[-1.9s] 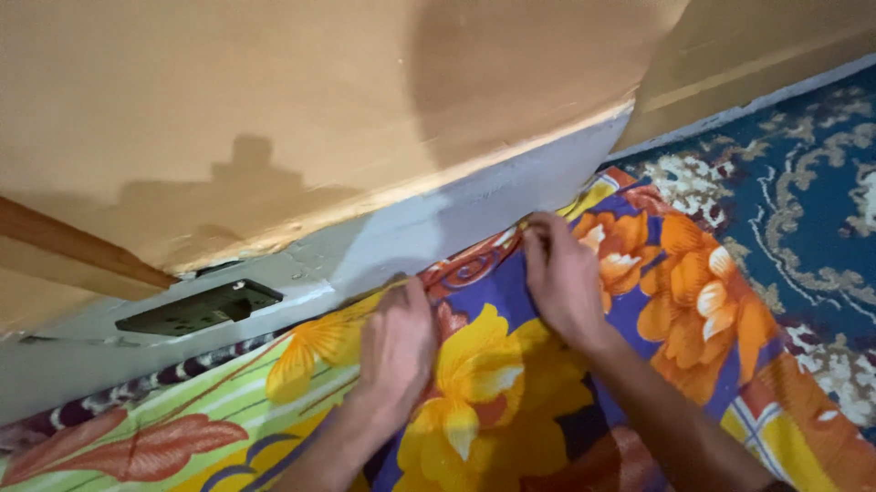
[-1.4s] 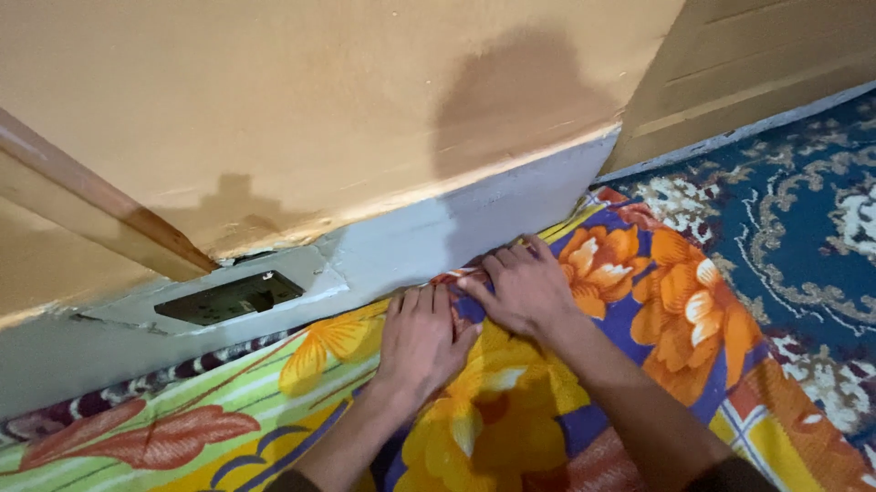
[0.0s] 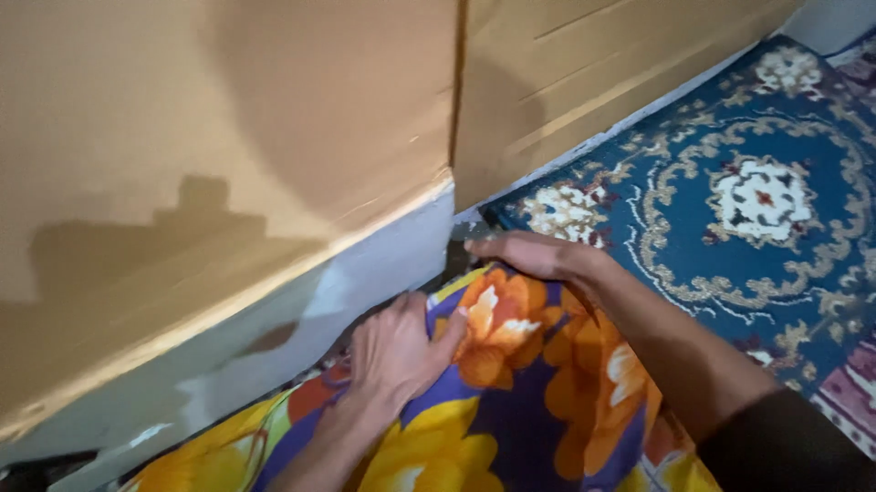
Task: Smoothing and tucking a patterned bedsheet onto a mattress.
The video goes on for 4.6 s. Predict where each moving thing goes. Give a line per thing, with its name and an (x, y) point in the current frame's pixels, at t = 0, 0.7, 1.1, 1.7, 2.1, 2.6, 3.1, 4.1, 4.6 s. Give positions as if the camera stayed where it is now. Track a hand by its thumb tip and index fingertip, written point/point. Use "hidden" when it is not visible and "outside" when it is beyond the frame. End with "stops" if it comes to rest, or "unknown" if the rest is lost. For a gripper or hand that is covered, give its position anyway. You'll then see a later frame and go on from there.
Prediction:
colorful floral patchwork bedsheet: (479, 396) (520, 377) (527, 379) (554, 390) (575, 411) (601, 450) outside outside outside
left hand: (465, 310)/(428, 324) (533, 319)/(497, 273) (557, 244)/(514, 266) (563, 334)/(555, 293) (543, 340)/(546, 289) (543, 338)/(549, 286) (541, 341)/(549, 294) outside/(526, 467) outside
right hand: (452, 249)/(467, 277) (525, 251)/(525, 285) (605, 245)/(596, 277) (591, 296)/(599, 343) (621, 314)/(628, 326) (575, 297)/(583, 354) (604, 338)/(599, 361) (675, 387)/(643, 345) outside

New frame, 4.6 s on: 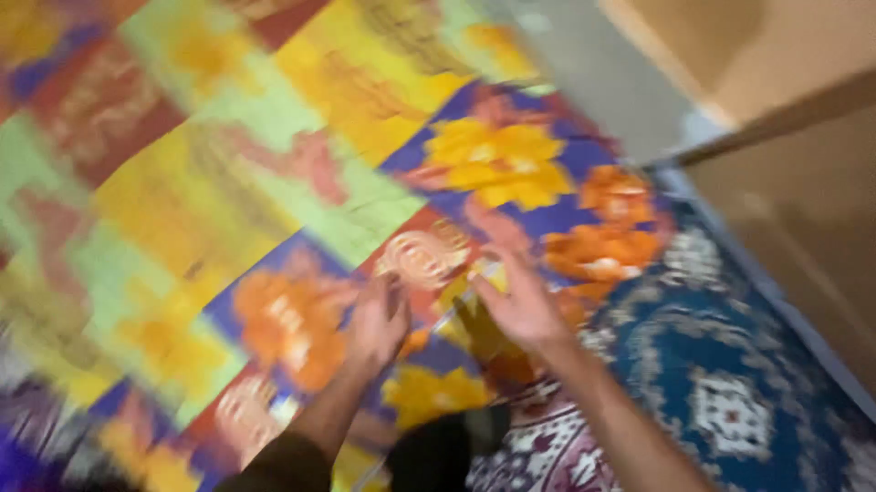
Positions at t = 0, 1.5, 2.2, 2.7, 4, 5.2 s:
colorful floral patchwork bedsheet: (301, 219) (214, 342) (154, 312) (295, 261) (376, 215) (371, 219)
left hand: (401, 302)/(399, 279) outside outside (293, 461)/(287, 454) (500, 269)/(466, 234) (516, 282)/(516, 252)
right hand: (474, 279)/(483, 252) outside outside/(237, 472) (392, 352)/(390, 336) (580, 156)/(586, 140) (625, 169)/(635, 167)

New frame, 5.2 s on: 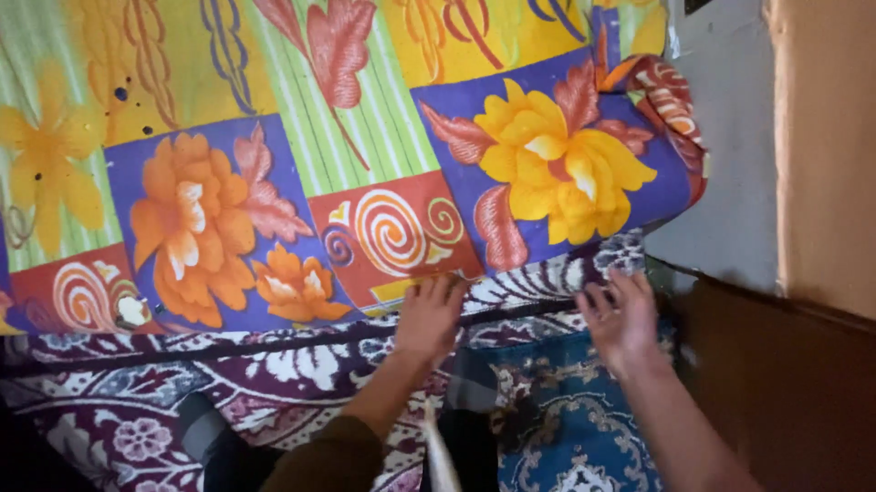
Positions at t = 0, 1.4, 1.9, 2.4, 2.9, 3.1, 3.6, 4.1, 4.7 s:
colorful floral patchwork bedsheet: (342, 157) (265, 189) (286, 180) (351, 176) (347, 167) (301, 185) (219, 185) (141, 171) outside
left hand: (451, 308)/(469, 279) (168, 291)/(190, 280) (202, 302)/(235, 306) (294, 284)/(293, 275) (274, 294)/(267, 275) (269, 309)/(275, 293) outside outside outside
right hand: (623, 265)/(634, 265) (353, 279)/(358, 281) (388, 287)/(394, 287) (422, 272)/(425, 256) (524, 243)/(533, 238) (521, 240)/(523, 227) (168, 318)/(119, 270) (114, 264)/(110, 241) (32, 62)/(15, 19)

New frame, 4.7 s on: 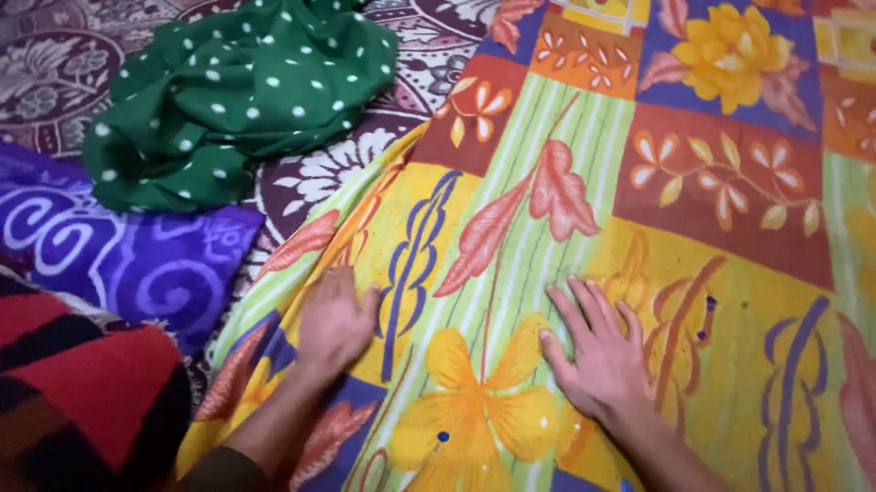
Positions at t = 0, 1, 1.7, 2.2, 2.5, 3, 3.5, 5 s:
colorful floral patchwork bedsheet: (616, 260) (463, 348) (451, 358) (495, 347) (510, 316) (549, 207) (551, 142) (548, 148)
left hand: (375, 290)/(347, 268) (266, 460)/(295, 405) (251, 367)/(307, 389) (297, 387)/(301, 395) (335, 331)/(332, 308) (348, 250)/(363, 258) (379, 200)/(383, 224) (414, 136)/(406, 166)
right hand: (545, 333)/(550, 286) (281, 408)/(276, 375) (259, 448)/(284, 383) outside/(266, 418) (365, 349)/(377, 310) (400, 306)/(408, 265) (458, 189)/(462, 157) (468, 185)/(472, 156)

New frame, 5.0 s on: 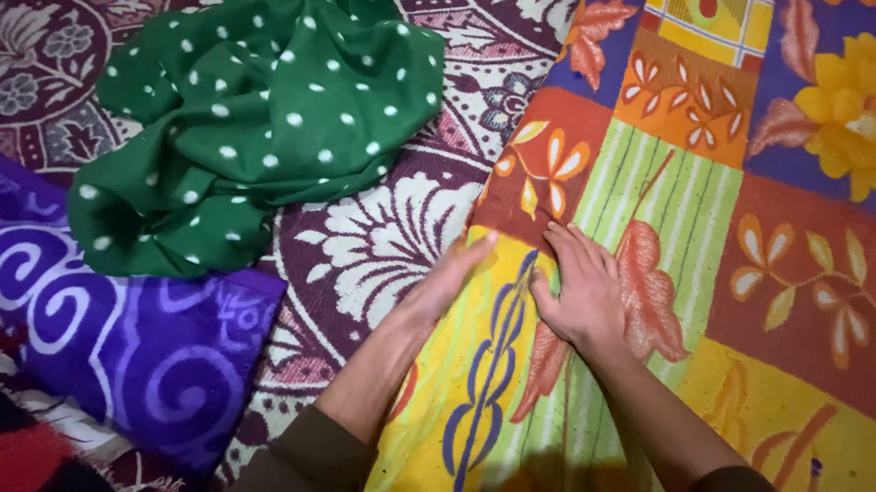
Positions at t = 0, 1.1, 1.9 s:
colorful floral patchwork bedsheet: (657, 267) (672, 311) (544, 444)
left hand: (497, 251)/(472, 253) (491, 318)/(472, 298) (334, 452)/(339, 468)
right hand: (539, 272)/(547, 236) (538, 281)/(550, 245) (495, 343)/(524, 294)

